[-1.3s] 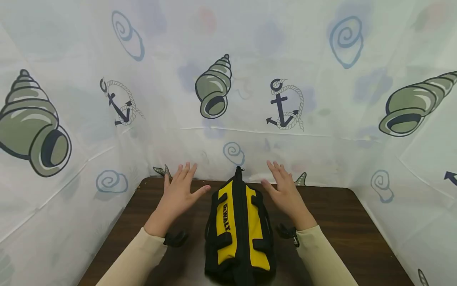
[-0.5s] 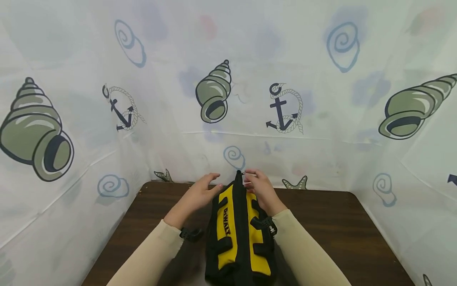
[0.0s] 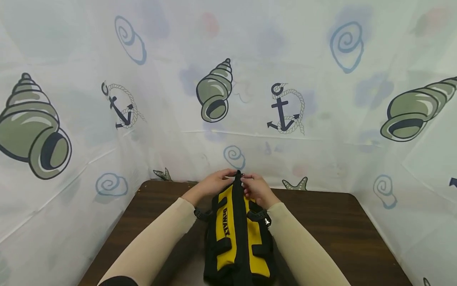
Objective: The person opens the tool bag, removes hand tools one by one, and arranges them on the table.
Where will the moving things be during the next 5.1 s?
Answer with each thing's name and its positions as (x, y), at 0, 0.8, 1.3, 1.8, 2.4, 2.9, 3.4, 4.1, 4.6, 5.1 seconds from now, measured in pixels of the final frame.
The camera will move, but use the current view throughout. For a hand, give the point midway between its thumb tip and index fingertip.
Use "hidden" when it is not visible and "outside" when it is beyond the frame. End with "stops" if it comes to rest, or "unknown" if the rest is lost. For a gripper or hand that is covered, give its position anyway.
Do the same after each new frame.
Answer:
left hand: (230, 175) (236, 178) (232, 181) (230, 181) (230, 183) (230, 181) (230, 181) (228, 179) (223, 203) (225, 206)
right hand: (235, 177) (237, 182) (236, 184) (236, 196) (236, 218) (243, 252) outside (243, 253) (251, 211) (229, 208)

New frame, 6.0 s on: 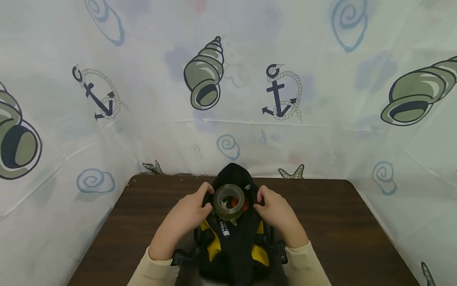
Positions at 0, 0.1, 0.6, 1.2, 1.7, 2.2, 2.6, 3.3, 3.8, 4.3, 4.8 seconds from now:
black and yellow DeWalt tool bag: (234, 227) (234, 227) (239, 219) (240, 214) stops
clear packing tape roll: (229, 202) (229, 202) (229, 202) (229, 202) (229, 202) (229, 202) (229, 202) (229, 202) (236, 192) (236, 190) (231, 194)
left hand: (208, 198) (205, 195) (193, 185) (197, 184) (209, 182) (209, 190) (213, 190) (215, 192) unknown
right hand: (251, 203) (256, 199) (276, 183) (275, 182) (271, 183) (257, 186) (243, 178) (230, 166) (230, 171) (231, 183) (230, 186)

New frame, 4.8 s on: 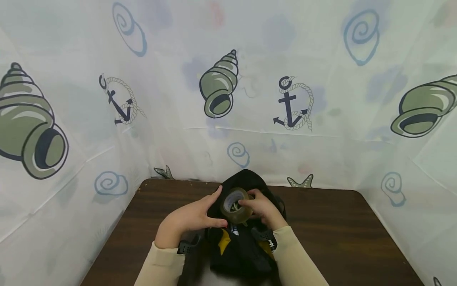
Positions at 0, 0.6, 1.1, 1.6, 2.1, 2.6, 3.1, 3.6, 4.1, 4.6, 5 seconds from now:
clear packing tape roll: (236, 205) (241, 196) (252, 186) (277, 181) (306, 195) (309, 206) (304, 207) (308, 202) stops
right hand: (237, 196) (240, 184) (259, 176) (289, 178) (318, 196) (319, 208) (310, 206) (310, 204) (310, 205) (315, 207) (319, 197)

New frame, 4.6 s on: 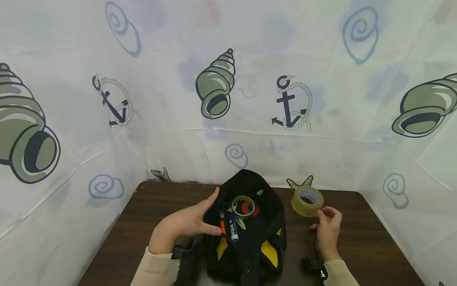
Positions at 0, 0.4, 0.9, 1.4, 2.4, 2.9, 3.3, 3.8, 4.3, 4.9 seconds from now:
right hand: (315, 208) (319, 198) (280, 198) (250, 202) (232, 193) (233, 202) (236, 207) (236, 207) (235, 207) (241, 198)

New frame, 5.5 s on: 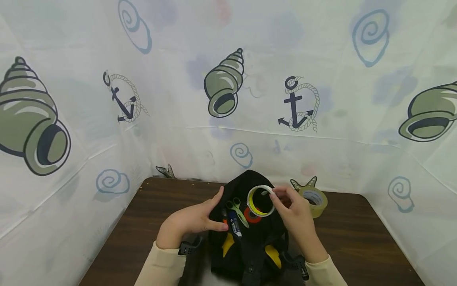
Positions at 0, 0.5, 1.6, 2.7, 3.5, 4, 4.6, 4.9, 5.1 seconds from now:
white tape roll with yellow core: (261, 201) (283, 210) (339, 210) (336, 207) stops
right hand: (265, 194) (287, 202) (343, 215) (342, 214) (352, 213) (340, 217) (289, 186) (265, 181) (256, 176)

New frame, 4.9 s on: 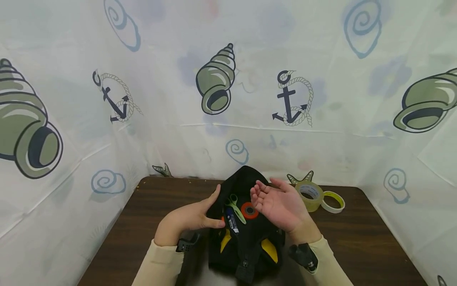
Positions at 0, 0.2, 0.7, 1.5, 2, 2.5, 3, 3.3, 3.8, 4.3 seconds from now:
orange tape roll: (249, 211) (249, 211) (249, 211) (248, 211) (246, 223) (245, 221) (245, 221) (244, 218) (244, 217) (244, 211)
right hand: (259, 178) (250, 173) (241, 182) (248, 189) (240, 195) (230, 202) (232, 202) (236, 211) (240, 216) (236, 210)

